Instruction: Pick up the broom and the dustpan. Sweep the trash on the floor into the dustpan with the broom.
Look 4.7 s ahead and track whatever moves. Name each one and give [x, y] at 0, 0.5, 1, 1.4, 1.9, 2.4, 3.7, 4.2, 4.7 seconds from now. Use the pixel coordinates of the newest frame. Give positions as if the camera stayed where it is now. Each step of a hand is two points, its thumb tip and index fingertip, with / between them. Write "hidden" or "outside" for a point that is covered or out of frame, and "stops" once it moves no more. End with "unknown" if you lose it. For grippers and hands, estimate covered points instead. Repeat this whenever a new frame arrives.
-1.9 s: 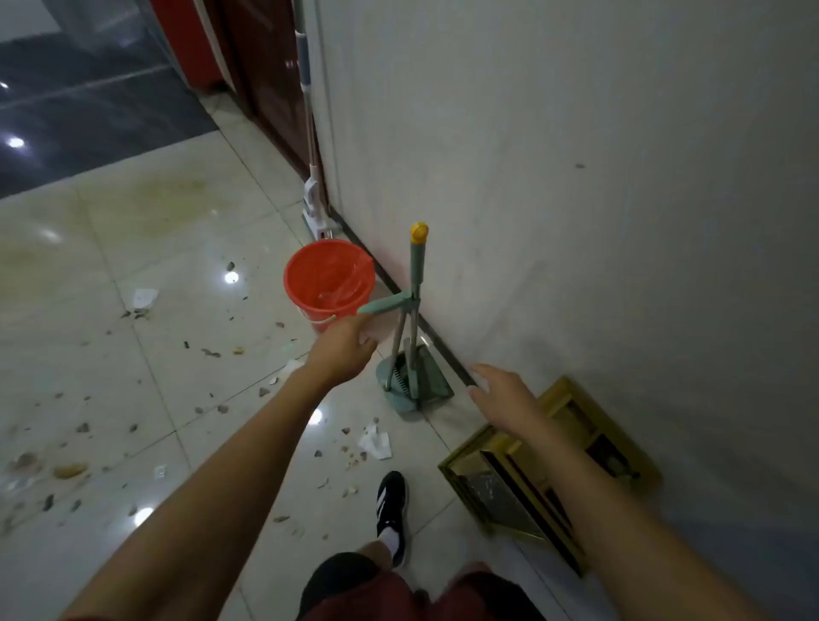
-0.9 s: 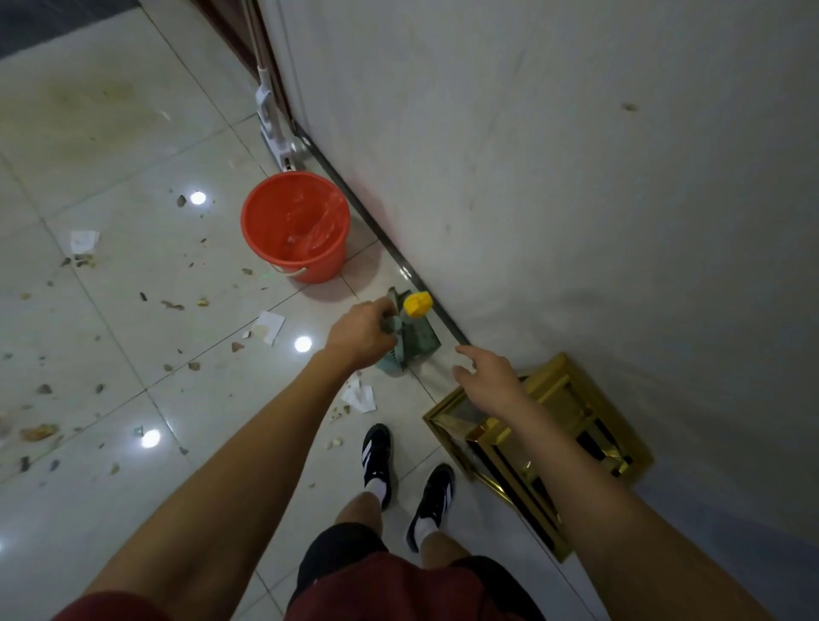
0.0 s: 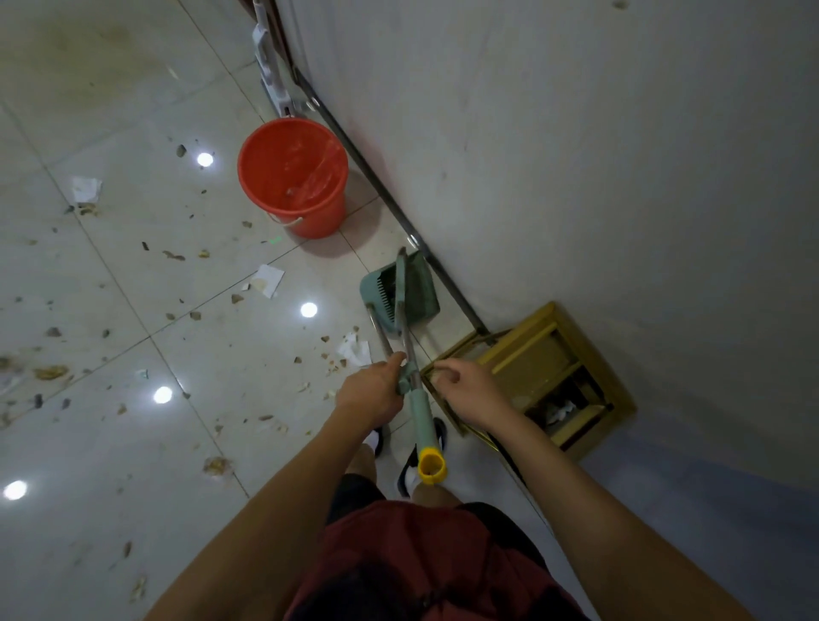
green broom with yellow-tipped handle: [408, 348] [406, 360] [408, 363] [413, 356] [443, 358] [434, 351] [219, 447] [243, 456] [334, 460]
green long-handled dustpan: [390, 297] [385, 301] [385, 301] [380, 301] [379, 310] [343, 350] [110, 504] [130, 527] [179, 543]
left hand: [404, 388]/[401, 357] [405, 408]/[401, 376] [408, 415]/[404, 381] [415, 411]/[410, 390] [368, 385]/[372, 360] [329, 420]/[331, 395] [84, 585]/[95, 556] [125, 617]/[129, 591] outside/[168, 603]
right hand: [434, 375]/[435, 363] [410, 414]/[409, 409] [411, 431]/[399, 416] [425, 426]/[416, 397] [466, 425]/[463, 395] [448, 404]/[450, 391] [243, 502]/[244, 494] [274, 497]/[281, 490] [366, 516]/[367, 503]

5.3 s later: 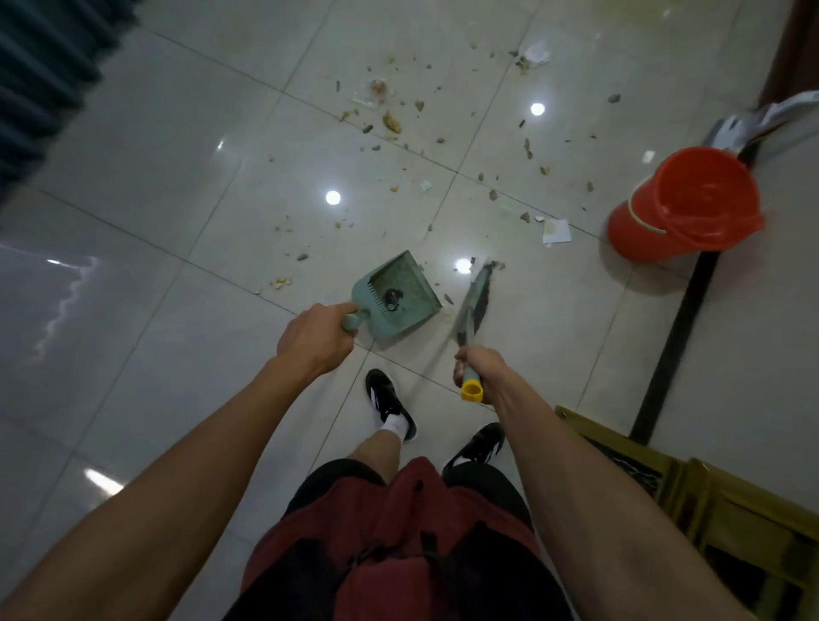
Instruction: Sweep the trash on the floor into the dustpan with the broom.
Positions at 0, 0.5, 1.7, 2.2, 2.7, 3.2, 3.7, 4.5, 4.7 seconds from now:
green broom with yellow-tipped handle: [471, 327] [406, 273] [204, 329] [189, 311] [243, 282] [331, 233] [405, 194] [253, 185] [191, 186]
green long-handled dustpan: [392, 298] [310, 284] [181, 412] [156, 398] [183, 357] [262, 282] [343, 223] [175, 230] [112, 233]
crumpled white paper scrap: [525, 288] [413, 225] [433, 229] stops
left hand: [350, 324]/[357, 318] [281, 319]/[292, 307] [177, 462]/[183, 449] [152, 446]/[154, 445] [191, 385]/[188, 378] [253, 310]/[249, 305] [311, 238]/[311, 239] [151, 253]/[155, 257] [87, 260]/[94, 263]
right hand: [460, 364]/[460, 359] [417, 316]/[419, 312] [245, 340]/[243, 333] [238, 322]/[246, 323] [301, 283]/[306, 282] [394, 235]/[394, 237] [460, 214]/[457, 216] [320, 212]/[325, 210] [254, 209]/[263, 209]

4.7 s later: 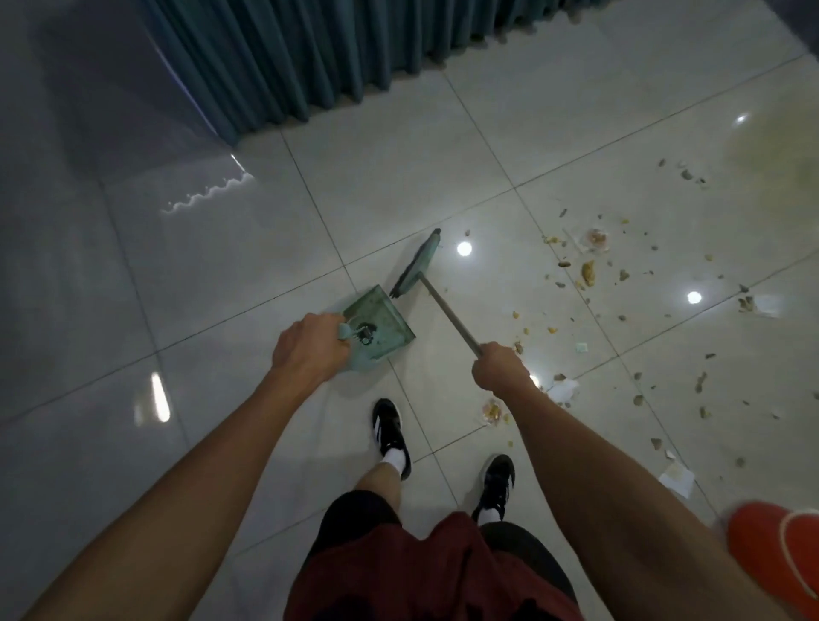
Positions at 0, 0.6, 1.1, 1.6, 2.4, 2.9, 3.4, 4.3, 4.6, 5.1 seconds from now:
green broom with yellow-tipped handle: [442, 302] [492, 345] [608, 433] [613, 382] [481, 185] [524, 205] [608, 285] [668, 243] [632, 158] [597, 90]
green long-handled dustpan: [372, 329] [410, 331] [528, 397] [541, 354] [421, 156] [463, 166] [553, 205] [615, 177] [583, 94] [558, 33]
left hand: [340, 341]/[342, 345] [384, 328]/[383, 328] [500, 380]/[500, 379] [517, 329]/[511, 328] [400, 155]/[397, 159] [442, 160]/[439, 161] [535, 192]/[532, 190] [594, 152]/[590, 152] [559, 77]/[555, 79] [539, 17]/[537, 21]
right hand: [481, 364]/[482, 359] [522, 406]/[520, 399] [616, 498]/[609, 489] [613, 455]/[610, 447] [496, 241]/[497, 244] [542, 257]/[539, 260] [609, 349]/[602, 346] [643, 307]/[640, 311] [622, 212]/[621, 216] [598, 136]/[597, 140]

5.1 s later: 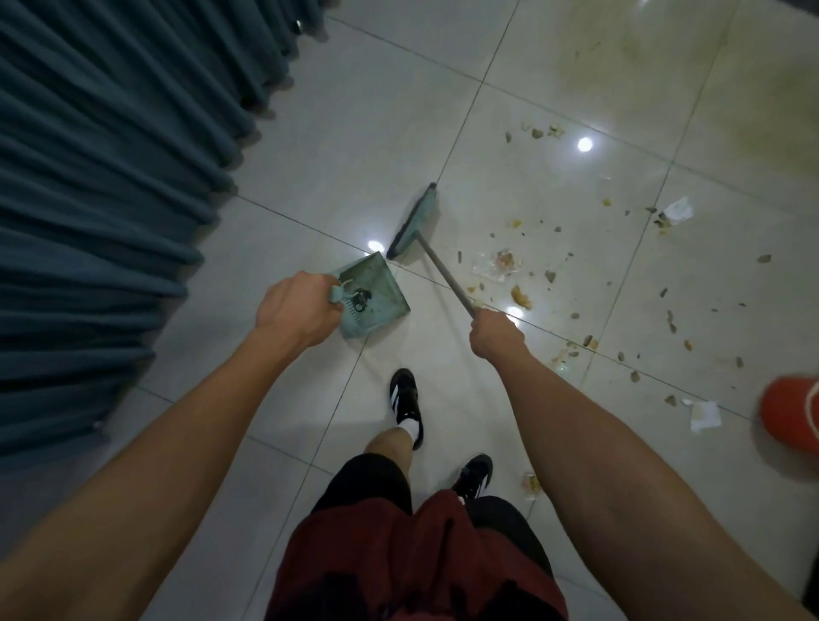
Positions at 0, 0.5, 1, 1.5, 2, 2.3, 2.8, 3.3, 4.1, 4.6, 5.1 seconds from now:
green broom with yellow-tipped handle: [440, 266] [520, 326] [618, 438] [640, 443] [506, 336] [449, 294] [516, 364] [612, 475] [582, 302] [543, 163] [585, 42]
green long-handled dustpan: [367, 296] [423, 303] [538, 394] [569, 421] [417, 330] [368, 295] [430, 336] [532, 431] [505, 283] [466, 122] [546, 5]
clear plastic wrapper: [496, 264] [533, 279] [641, 401] [590, 364] stops
left hand: [335, 302]/[334, 297] [402, 307]/[397, 302] [513, 383]/[509, 376] [539, 405]/[532, 397] [385, 325]/[381, 318] [335, 288]/[337, 283] [395, 323]/[395, 323] [506, 412]/[504, 404] [468, 260]/[468, 259] [431, 104]/[430, 108] outside
right hand: [481, 330]/[479, 319] [554, 392]/[549, 383] [642, 521]/[638, 498] [643, 528]/[638, 509] [526, 417]/[522, 406] [473, 368]/[471, 353] [533, 438]/[527, 431] [619, 551]/[609, 538] [589, 386]/[583, 378] [558, 237]/[556, 236] [600, 105]/[593, 110]

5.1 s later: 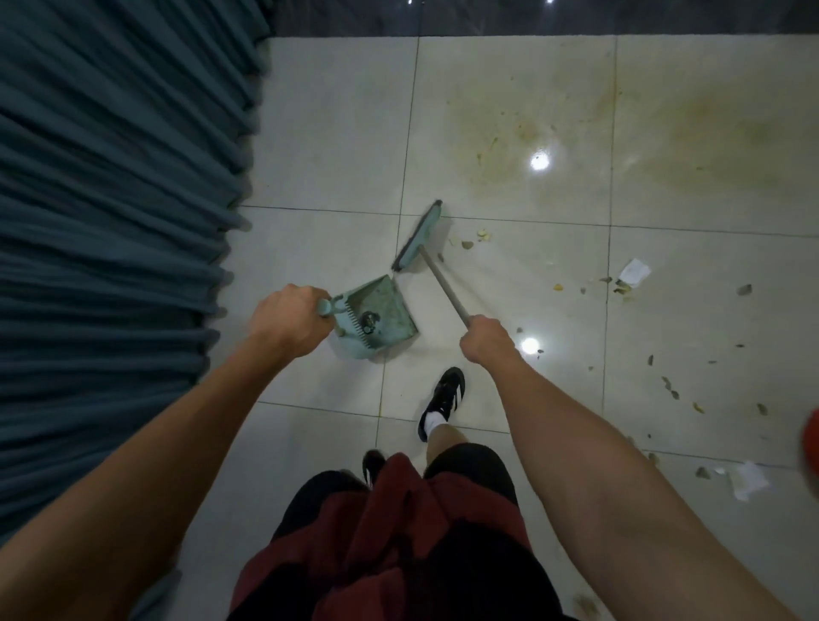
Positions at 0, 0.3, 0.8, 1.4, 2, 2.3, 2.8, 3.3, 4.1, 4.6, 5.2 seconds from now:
green broom with yellow-tipped handle: [440, 278] [455, 262] [478, 300] [507, 417] [583, 604] [586, 605] [569, 467] [547, 321] [649, 275] [654, 341] [648, 488]
green long-handled dustpan: [374, 318] [382, 283] [392, 291] [414, 359] [469, 522] [499, 556] [480, 451] [457, 305] [599, 252] [602, 283] [601, 379]
folded white paper scrap: [633, 273] [633, 273] [633, 273] [633, 273] [633, 273] [633, 273] [633, 273] [633, 273] [633, 273] [727, 281] [638, 323]
left hand: [327, 315]/[325, 318] [341, 276]/[335, 281] [353, 272]/[349, 274] [391, 336]/[390, 334] [449, 497]/[453, 488] [484, 527]/[489, 515] [458, 419]/[456, 412] [435, 284]/[428, 281] [577, 223]/[570, 223] [585, 250]/[583, 246] [590, 352]/[589, 347]
right hand: [473, 338]/[473, 330] [484, 315]/[482, 309] [497, 367]/[498, 360] [504, 501]/[506, 487] outside outside [556, 554]/[560, 543] [547, 406]/[546, 402] [658, 347]/[651, 344] [645, 409]/[641, 405] [623, 560]/[614, 550]

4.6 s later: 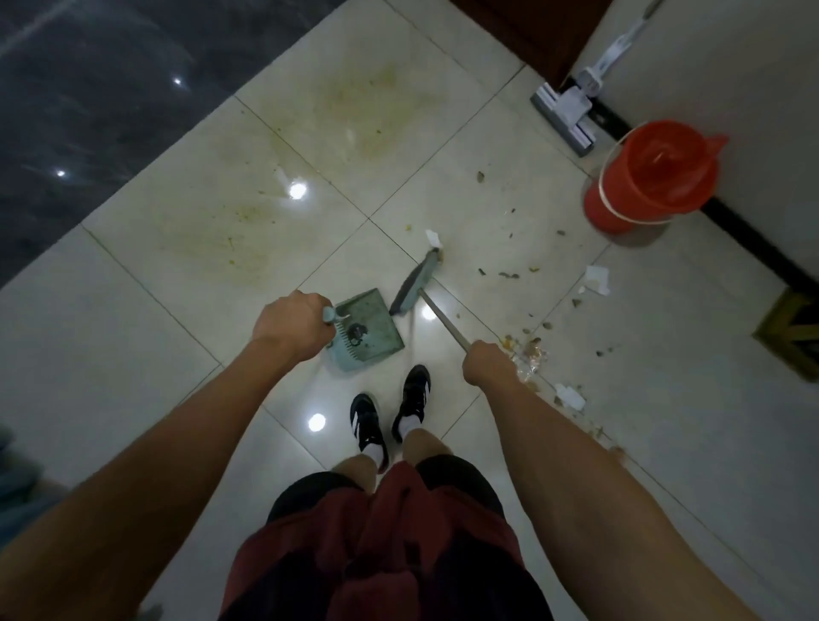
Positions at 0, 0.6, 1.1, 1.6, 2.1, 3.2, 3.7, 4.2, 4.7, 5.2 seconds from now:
green broom with yellow-tipped handle: [440, 314] [533, 405] [588, 425] [499, 299] [410, 210] [545, 354] [616, 418] [595, 299] [524, 169] [530, 95]
green long-handled dustpan: [362, 330] [431, 389] [509, 433] [431, 327] [351, 225] [485, 319] [562, 385] [518, 283] [449, 147] [483, 80]
folded white paper scrap: [434, 239] [452, 259] [452, 259] [452, 259] [452, 259] hidden [552, 367] hidden hidden hidden
clear plastic wrapper: [529, 360] [529, 360] [529, 360] [529, 360] [529, 360] [529, 360] [610, 411] [580, 357] hidden hidden
left hand: [327, 324]/[324, 321] [403, 384]/[401, 377] [486, 410]/[481, 408] [397, 315]/[396, 317] [320, 217]/[319, 219] [462, 300]/[459, 294] [548, 345]/[544, 344] [496, 251]/[494, 249] [420, 118]/[420, 122] [450, 54]/[444, 62]
right hand: [479, 364]/[477, 359] [565, 471]/[558, 464] [611, 492]/[601, 480] [525, 361]/[523, 359] [443, 262]/[438, 262] [560, 424]/[557, 416] [617, 479]/[616, 471] [596, 370]/[592, 369] [542, 229]/[538, 232] [547, 145]/[542, 152]

